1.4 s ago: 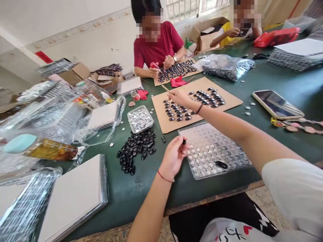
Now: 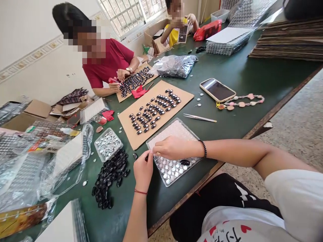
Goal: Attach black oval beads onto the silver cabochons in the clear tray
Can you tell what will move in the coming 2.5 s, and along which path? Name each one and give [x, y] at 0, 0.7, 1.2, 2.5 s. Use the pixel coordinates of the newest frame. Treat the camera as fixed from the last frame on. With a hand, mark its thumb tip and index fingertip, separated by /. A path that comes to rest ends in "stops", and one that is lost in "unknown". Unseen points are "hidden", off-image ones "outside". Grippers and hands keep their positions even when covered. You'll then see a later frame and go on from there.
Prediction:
wooden picker stick: hidden [159, 138] [159, 140] [168, 148]
black oval bead: hidden [150, 153] [146, 153] [156, 155]
left hand: [152, 153]/[153, 153] [153, 153]/[153, 148] [150, 154]/[148, 148] [163, 155]/[161, 149]
right hand: [158, 155]/[158, 154] [154, 142]/[155, 144] [153, 144]/[154, 148] [162, 153]/[162, 153]

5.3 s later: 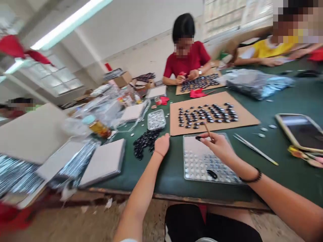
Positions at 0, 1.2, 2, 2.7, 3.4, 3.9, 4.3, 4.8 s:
wooden picker stick: [208, 132] [224, 89] [204, 140] [203, 143] [219, 134] [211, 138] [205, 144] [204, 146]
black oval bead: hidden hidden hidden hidden [184, 138] [186, 142] [188, 146] [189, 146]
left hand: [171, 138]/[168, 138] [164, 132]/[165, 130] [188, 141]/[188, 142] [192, 145]/[190, 149] [183, 135]/[185, 134] [194, 146]/[192, 148] [196, 150]/[195, 145] [195, 149]/[195, 145]
right hand: [203, 138]/[202, 136] [223, 95]/[225, 99] [200, 141]/[198, 141] [199, 145]/[196, 145] [211, 134]/[208, 135] [204, 139]/[202, 139] [200, 146]/[197, 146] [200, 148]/[196, 148]

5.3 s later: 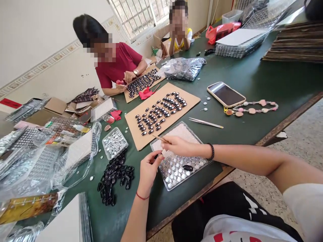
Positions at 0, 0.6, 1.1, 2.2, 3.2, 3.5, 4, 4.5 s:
wooden picker stick: [161, 139] [160, 143] [161, 97] [159, 137] [166, 150] [165, 144] [169, 123] [167, 133]
black oval bead: [156, 156] [159, 152] [165, 103] hidden hidden hidden hidden hidden
black oval bead: hidden hidden hidden [146, 152] [151, 159] [142, 159] [148, 157] [153, 154]
handful of black oval beads: hidden hidden [138, 171] [147, 168] hidden hidden hidden hidden
left hand: [163, 156]/[161, 151] [163, 155]/[161, 153] [137, 157]/[138, 156] [146, 152]/[148, 151] [156, 153]/[157, 157] [151, 152]/[153, 152] [131, 145]/[131, 143] [161, 151]/[160, 151]
right hand: [162, 144]/[164, 147] [166, 152]/[160, 152] [165, 104]/[162, 104] [154, 141]/[159, 145] [162, 152]/[163, 152] [162, 147]/[162, 148] [164, 125]/[164, 129] [162, 135]/[161, 136]

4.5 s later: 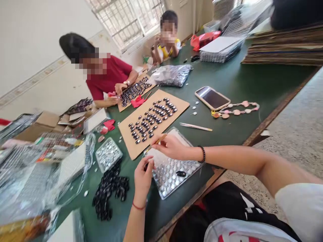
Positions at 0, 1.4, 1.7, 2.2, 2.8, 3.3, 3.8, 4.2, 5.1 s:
wooden picker stick: [156, 143] [160, 162] [161, 162] [159, 160] [158, 153] [155, 155] [155, 154] [150, 126] [140, 115]
black oval bead: [146, 165] [151, 167] [152, 166] [151, 167] [154, 168] [153, 166] [151, 168] [148, 136] hidden
left hand: [153, 161]/[153, 160] [157, 165]/[157, 159] [157, 166]/[157, 159] [156, 166]/[157, 161] [159, 168]/[161, 160] [157, 167]/[155, 163] [154, 168]/[157, 167] [132, 166]/[131, 167] [138, 170]/[132, 164]
right hand: [152, 146]/[152, 146] [156, 165]/[157, 165] [157, 167]/[157, 166] [155, 162]/[157, 164] [158, 164]/[154, 160] [158, 163]/[154, 164] [155, 166]/[154, 166] [151, 134]/[150, 133] [138, 120]/[141, 124]

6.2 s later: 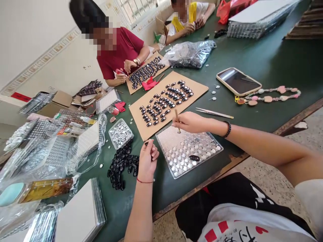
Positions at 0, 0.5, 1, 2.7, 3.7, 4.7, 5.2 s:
wooden picker stick: [178, 120] [173, 139] [175, 139] [179, 129] [179, 139] [169, 134] [191, 77]
black oval bead: [146, 143] [159, 147] [160, 146] [159, 147] [166, 147] [166, 146] [188, 87]
left hand: [153, 140]/[154, 142] [166, 143]/[165, 139] [167, 143]/[168, 146] [166, 144]/[165, 144] [173, 148]/[170, 142] [173, 147]/[168, 144] [142, 148]/[138, 145]
right hand: [173, 125]/[178, 128] [169, 142]/[171, 140] [169, 145]/[173, 143] [169, 135]/[173, 138] [171, 145]/[173, 145] [171, 147]/[168, 143] [189, 87]/[189, 85]

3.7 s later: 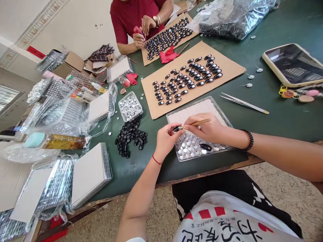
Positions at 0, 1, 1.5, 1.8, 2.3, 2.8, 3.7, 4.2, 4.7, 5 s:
wooden picker stick: [196, 124] [183, 117] [227, 49] [232, 58] [235, 52] [191, 116] [194, 112] [197, 110] [205, 94] [207, 92]
black oval bead: [176, 129] [178, 128] [219, 64] [226, 69] stops
black oval bead: hidden hidden hidden [159, 123] [159, 123] [157, 120] [168, 131] [171, 120] [160, 113] [161, 92]
left hand: [184, 132]/[182, 126] [186, 131]/[179, 127] [151, 126]/[147, 121] [158, 123]/[156, 116] [156, 121]/[157, 118] [157, 120]/[158, 118] [178, 126]/[178, 128] [175, 122]/[172, 118] [171, 108]/[166, 106] [169, 90]/[163, 89]
right hand: [185, 128]/[186, 129] [183, 130]/[181, 126] [220, 64]/[221, 61] [231, 65]/[232, 69] [227, 60]/[222, 67] [185, 123]/[188, 128] [183, 130]/[181, 126] [191, 112]/[186, 118] [199, 94]/[193, 106] [204, 90]/[197, 103]

